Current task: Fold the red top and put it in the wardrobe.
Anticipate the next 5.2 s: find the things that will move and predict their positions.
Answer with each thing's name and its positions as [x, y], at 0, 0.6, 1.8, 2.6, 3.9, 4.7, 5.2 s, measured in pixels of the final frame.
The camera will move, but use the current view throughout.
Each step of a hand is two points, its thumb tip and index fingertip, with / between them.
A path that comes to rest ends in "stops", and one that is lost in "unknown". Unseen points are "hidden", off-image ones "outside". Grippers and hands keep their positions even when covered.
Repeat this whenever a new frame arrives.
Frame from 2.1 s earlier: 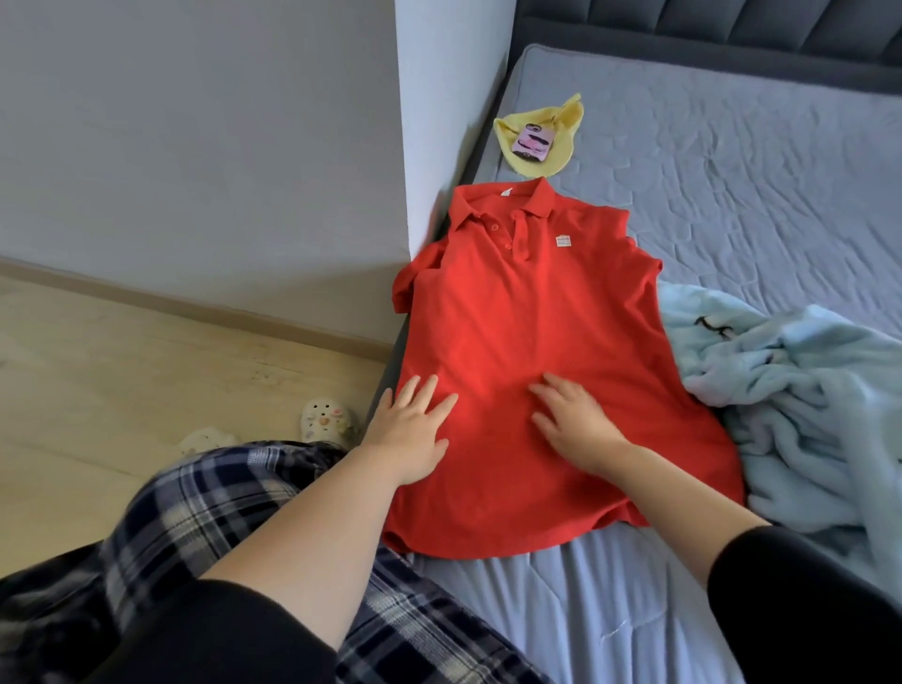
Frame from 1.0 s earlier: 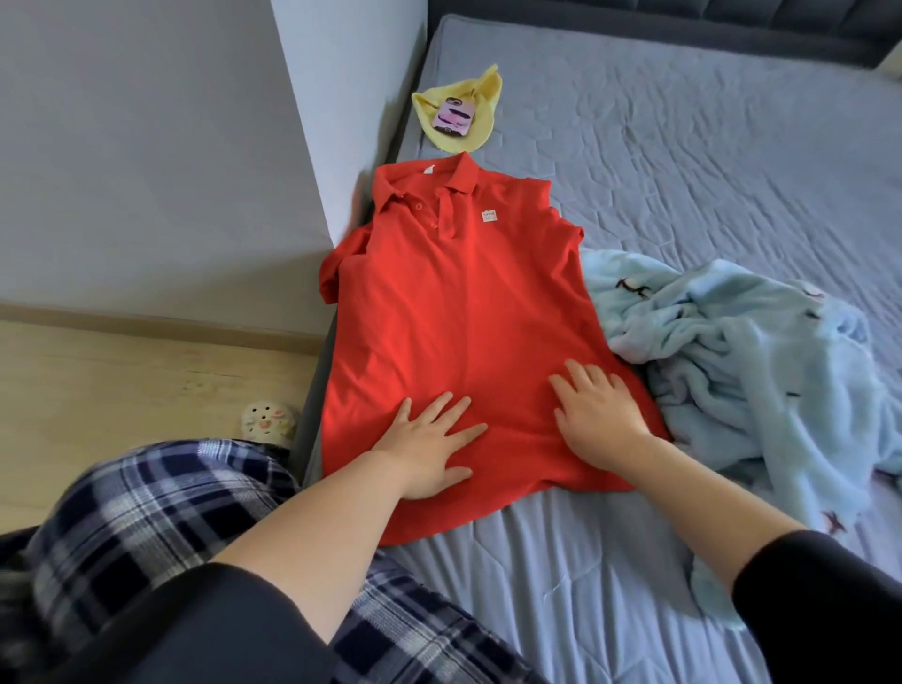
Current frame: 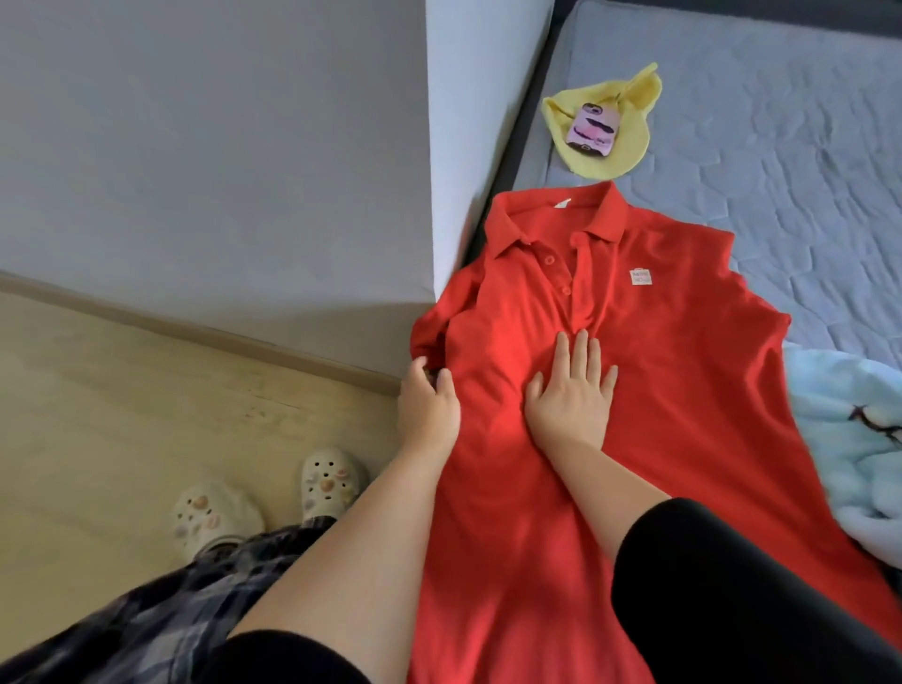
red polo shirt: [599, 458] [593, 440] [588, 430] [590, 417] [604, 440] [612, 447] [615, 446]
left hand: [438, 367]/[424, 359] [380, 299]/[379, 303] [463, 336]/[492, 357] [496, 356]/[495, 343] [588, 385]/[567, 334] [597, 402]/[565, 342] [596, 406]/[564, 344]
right hand: [538, 379]/[565, 342] [537, 375]/[563, 339] [557, 321]/[546, 333] [558, 278]/[566, 264] [785, 311]/[800, 312] [824, 288]/[818, 286] [827, 244]/[815, 250]

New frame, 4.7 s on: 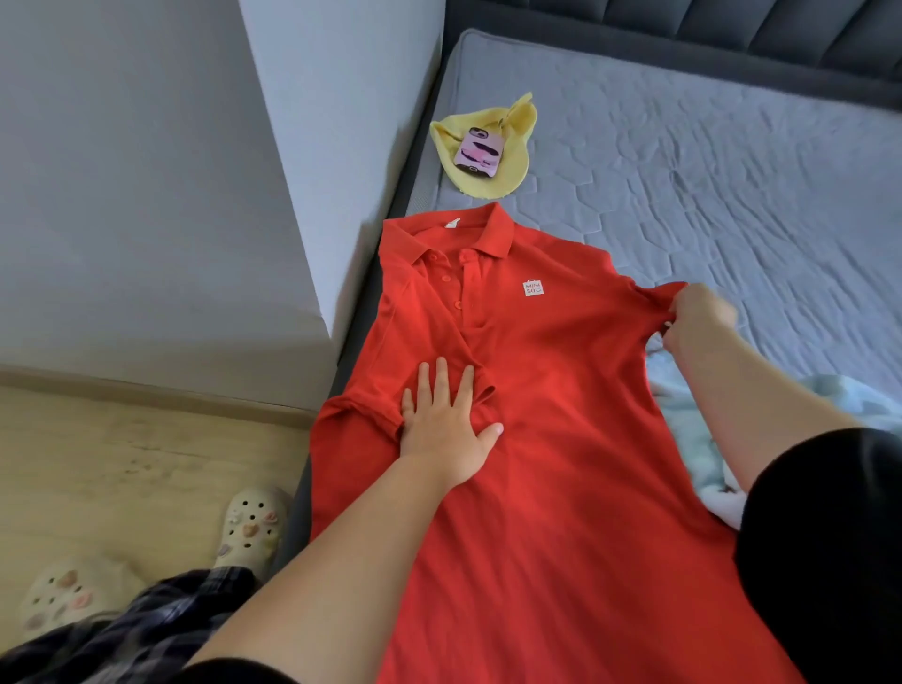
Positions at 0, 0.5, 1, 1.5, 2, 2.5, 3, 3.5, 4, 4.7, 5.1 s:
red polo shirt: [519, 458] [516, 459] [498, 455] [499, 447] [502, 437] [496, 425] [506, 497] [518, 509] [520, 491] stops
left hand: [498, 418]/[464, 360] [497, 421]/[464, 362] [499, 422]/[464, 361] [432, 345]/[436, 307] [433, 351]/[423, 309] [399, 286]/[399, 287] [368, 418]/[391, 410] [456, 462]/[445, 405] [428, 361]/[421, 367] [437, 376]/[431, 314] [425, 368]/[408, 337]
right hand: [680, 293]/[675, 291] [673, 255]/[666, 261] [548, 381]/[537, 353] [492, 360]/[487, 318] [500, 296]/[506, 316] [527, 271]/[527, 264] [635, 391]/[606, 369] [560, 364]/[559, 319] [573, 345]/[578, 344] [550, 360]/[559, 347] [553, 355]/[539, 331]

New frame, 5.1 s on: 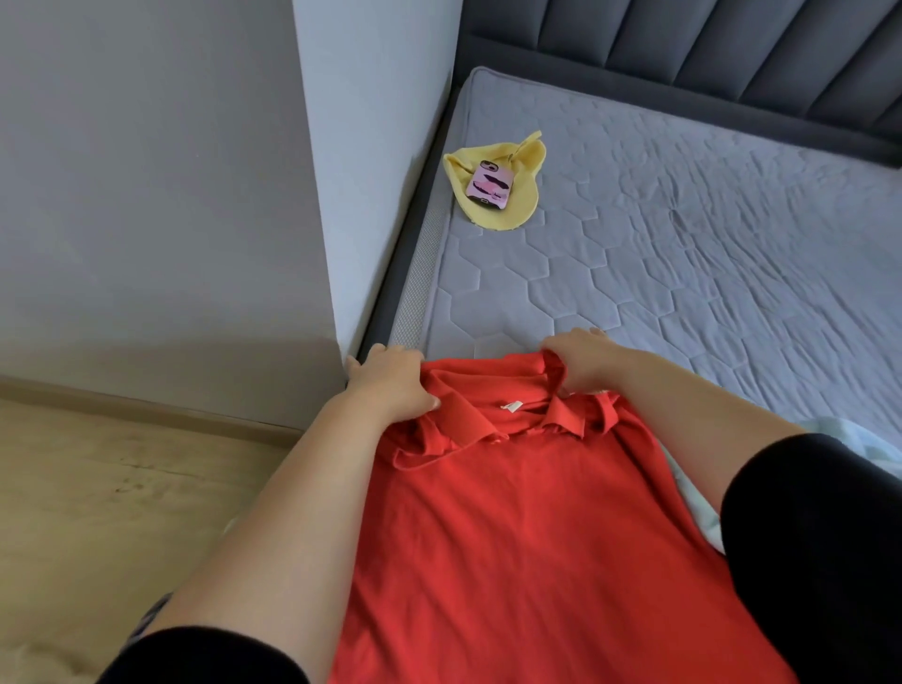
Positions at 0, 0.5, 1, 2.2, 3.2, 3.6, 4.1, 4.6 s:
red polo shirt: [524, 522] [528, 512] [531, 577] [501, 575] [514, 570] [518, 579] [522, 505] [524, 537]
left hand: [438, 397]/[420, 364] [424, 370]/[435, 348] [457, 528]/[473, 535] [401, 492]/[360, 444] [377, 452]/[360, 475] [426, 516]/[408, 485] [418, 460]/[419, 468] [501, 564]/[485, 483]
right hand: [562, 388]/[548, 363] [597, 353]/[598, 345] [642, 499]/[634, 503] [596, 442]/[613, 414] [651, 416]/[646, 413] [592, 479]/[578, 452] [632, 447]/[623, 436] [549, 511]/[541, 465]

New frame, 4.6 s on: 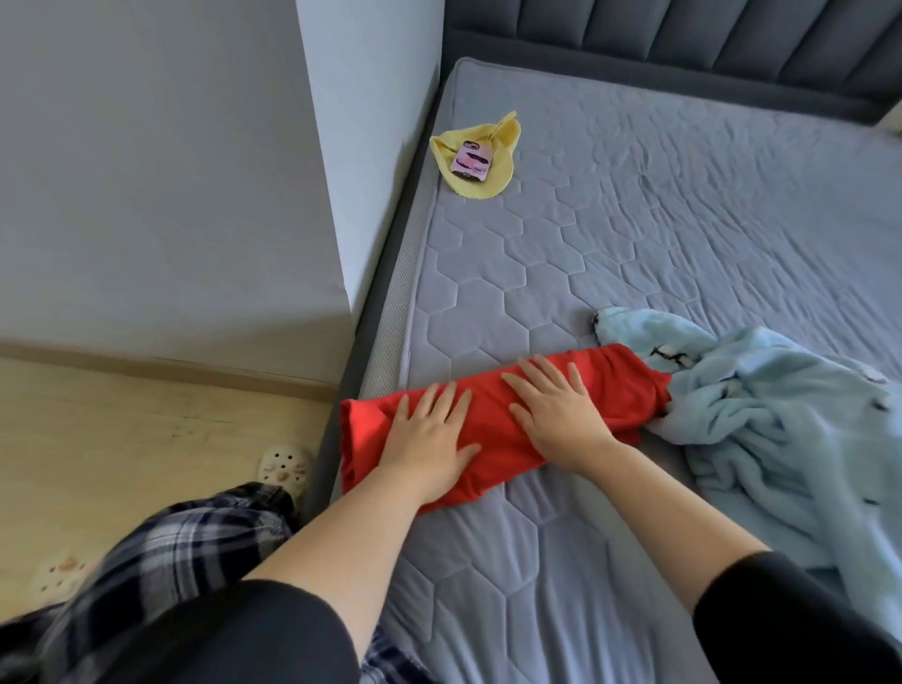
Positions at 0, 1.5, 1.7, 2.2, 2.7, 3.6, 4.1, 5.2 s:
red polo shirt: [496, 423] [490, 427] [486, 422] [496, 426] [449, 408] [502, 411] [520, 416] [526, 416]
left hand: [477, 439]/[465, 385] [465, 434]/[461, 380] [456, 424]/[447, 370] [368, 390]/[351, 407] [309, 345]/[292, 345] [464, 414]/[487, 374] [507, 466]/[520, 414] [504, 422]/[510, 411]
right hand: [515, 401]/[510, 373] [633, 419]/[647, 390] [543, 412]/[552, 371] [458, 386]/[462, 372] [451, 367]/[448, 351] [525, 390]/[527, 383] [569, 370]/[571, 397] [574, 418]/[587, 426]

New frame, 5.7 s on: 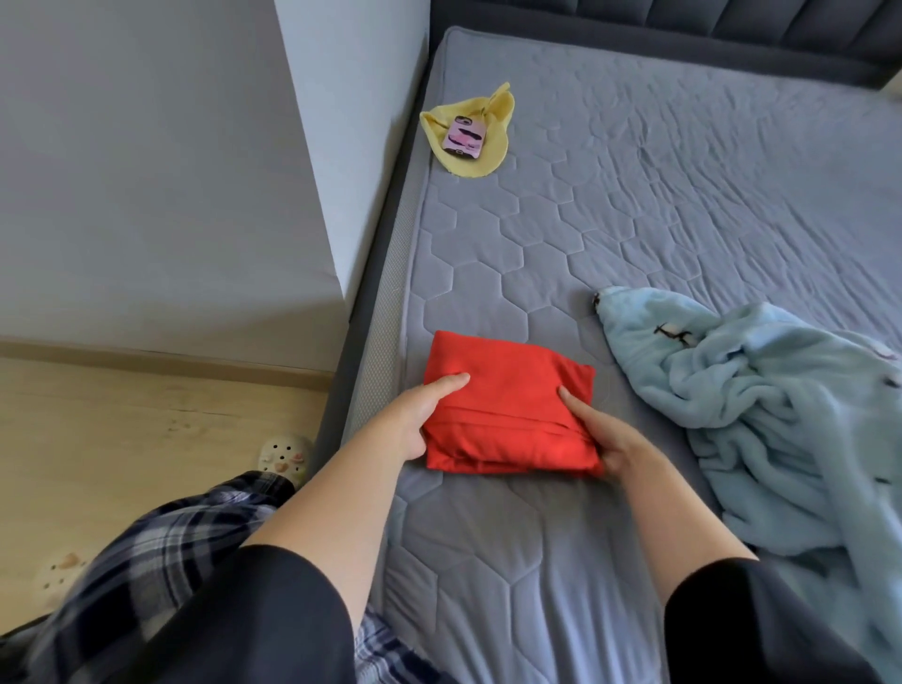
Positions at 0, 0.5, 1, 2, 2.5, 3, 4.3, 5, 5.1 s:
red polo shirt: [509, 405] [474, 393] [173, 357] hidden hidden hidden hidden hidden hidden
left hand: [477, 381]/[474, 388] [444, 381]/[436, 359] [149, 352]/[131, 290] unknown
right hand: [550, 392]/[532, 412] [529, 385]/[527, 405] [247, 386]/[225, 229] unknown

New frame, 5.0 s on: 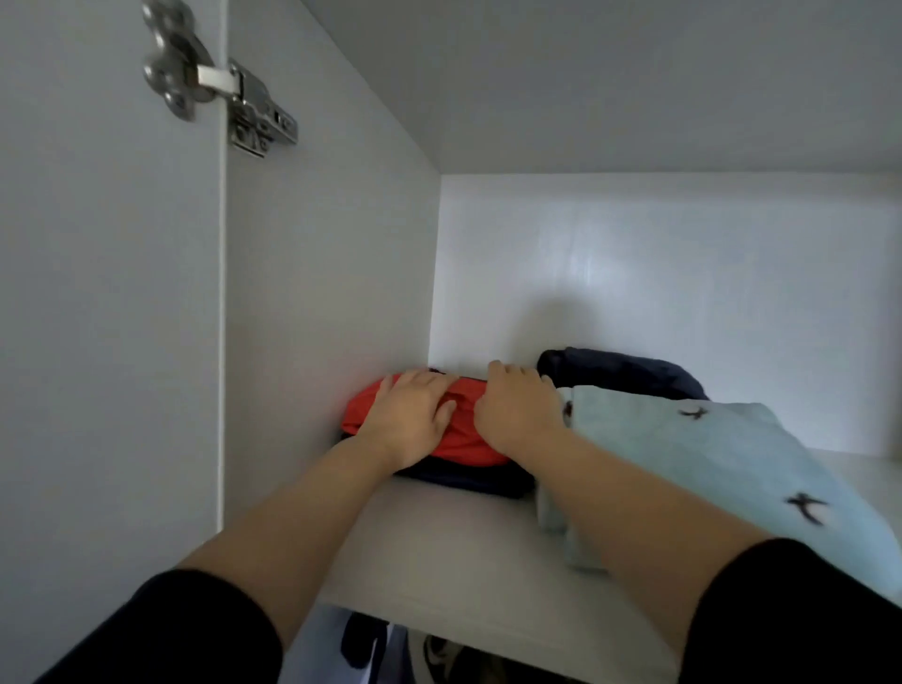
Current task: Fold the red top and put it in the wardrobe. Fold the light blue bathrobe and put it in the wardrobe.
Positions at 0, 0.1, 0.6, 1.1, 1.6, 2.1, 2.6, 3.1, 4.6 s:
left hand: [452, 399]/[456, 371] [472, 403]/[479, 364] unknown
right hand: [486, 395]/[495, 376] [532, 373]/[536, 354] unknown

